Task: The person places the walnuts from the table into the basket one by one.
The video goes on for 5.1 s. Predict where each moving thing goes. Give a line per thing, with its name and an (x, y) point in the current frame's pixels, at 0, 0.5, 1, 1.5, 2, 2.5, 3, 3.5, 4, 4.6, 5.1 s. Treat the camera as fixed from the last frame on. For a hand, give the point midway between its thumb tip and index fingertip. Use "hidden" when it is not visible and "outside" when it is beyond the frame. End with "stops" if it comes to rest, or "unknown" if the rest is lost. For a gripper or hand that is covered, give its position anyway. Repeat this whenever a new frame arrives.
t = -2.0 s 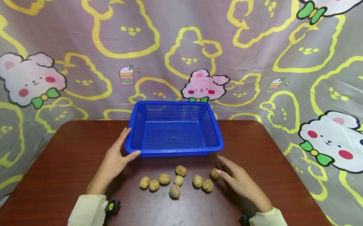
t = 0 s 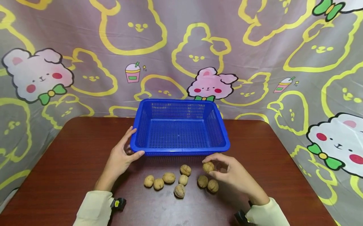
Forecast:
brown walnut: (208, 167) (182, 138) (166, 123) (158, 123) (156, 135) (154, 140) stops
right hand: (206, 168) (180, 139) (165, 122) (156, 122) (154, 136) (152, 142) (152, 142) (153, 135) (175, 125) (211, 158) (216, 178)

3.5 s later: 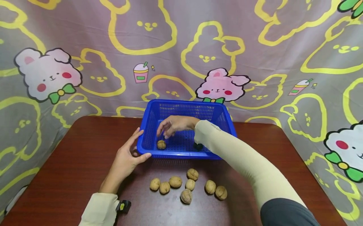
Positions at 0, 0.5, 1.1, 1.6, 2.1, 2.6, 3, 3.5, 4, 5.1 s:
brown walnut: (221, 193) (221, 193) (221, 193) (221, 193) (221, 192) (221, 191) (221, 188) (211, 171) (188, 134) (168, 122)
right hand: (161, 136) (184, 128) (220, 164) (225, 185) (221, 190) (220, 193) (220, 190) (210, 171) (187, 134) (166, 121)

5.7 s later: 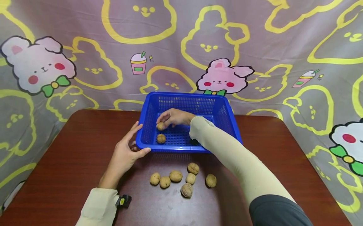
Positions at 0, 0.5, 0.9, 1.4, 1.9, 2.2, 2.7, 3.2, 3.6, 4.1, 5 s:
tan walnut: (211, 181) (211, 181) (211, 181) (211, 181) (211, 181) (211, 181) (211, 181) (211, 181) (211, 182) (212, 182) (202, 134)
right hand: (159, 126) (158, 127) (158, 129) (169, 121) (195, 135) (208, 157) (217, 173) (209, 179) (208, 185) (209, 184) (199, 135)

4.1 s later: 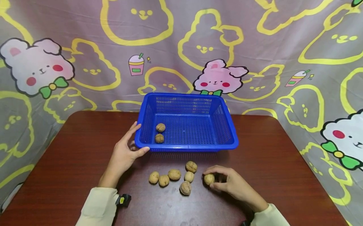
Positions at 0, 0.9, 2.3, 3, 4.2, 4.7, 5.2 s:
tan walnut: (209, 179) (199, 132) (162, 112) (160, 116) stops
right hand: (207, 181) (196, 133) (158, 111) (157, 117) (165, 110) (189, 134) (194, 163)

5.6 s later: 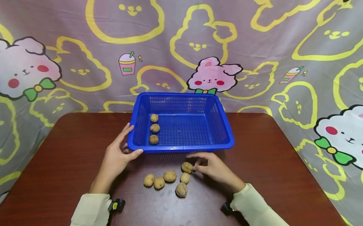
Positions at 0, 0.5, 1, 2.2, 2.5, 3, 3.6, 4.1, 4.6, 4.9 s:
brown walnut: (187, 168) (186, 168) (187, 168) (192, 158) (189, 140) (181, 113) (175, 114) (169, 132) (171, 135) (170, 136)
right hand: (189, 163) (187, 167) (185, 170) (190, 158) (187, 140) (178, 111) (173, 113) (168, 132) (170, 136) (170, 136)

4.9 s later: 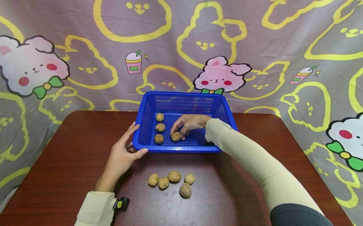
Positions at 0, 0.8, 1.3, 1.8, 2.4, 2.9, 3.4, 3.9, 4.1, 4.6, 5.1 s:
small pale walnut: (189, 179) (189, 179) (189, 179) (189, 179) (189, 179) (189, 178) (191, 178) (195, 176) (196, 177) (197, 163) (190, 128)
right hand: (175, 136) (183, 116) (199, 150) (196, 175) (193, 176) (191, 177) (191, 179) (194, 179) (195, 180) (195, 164) (189, 128)

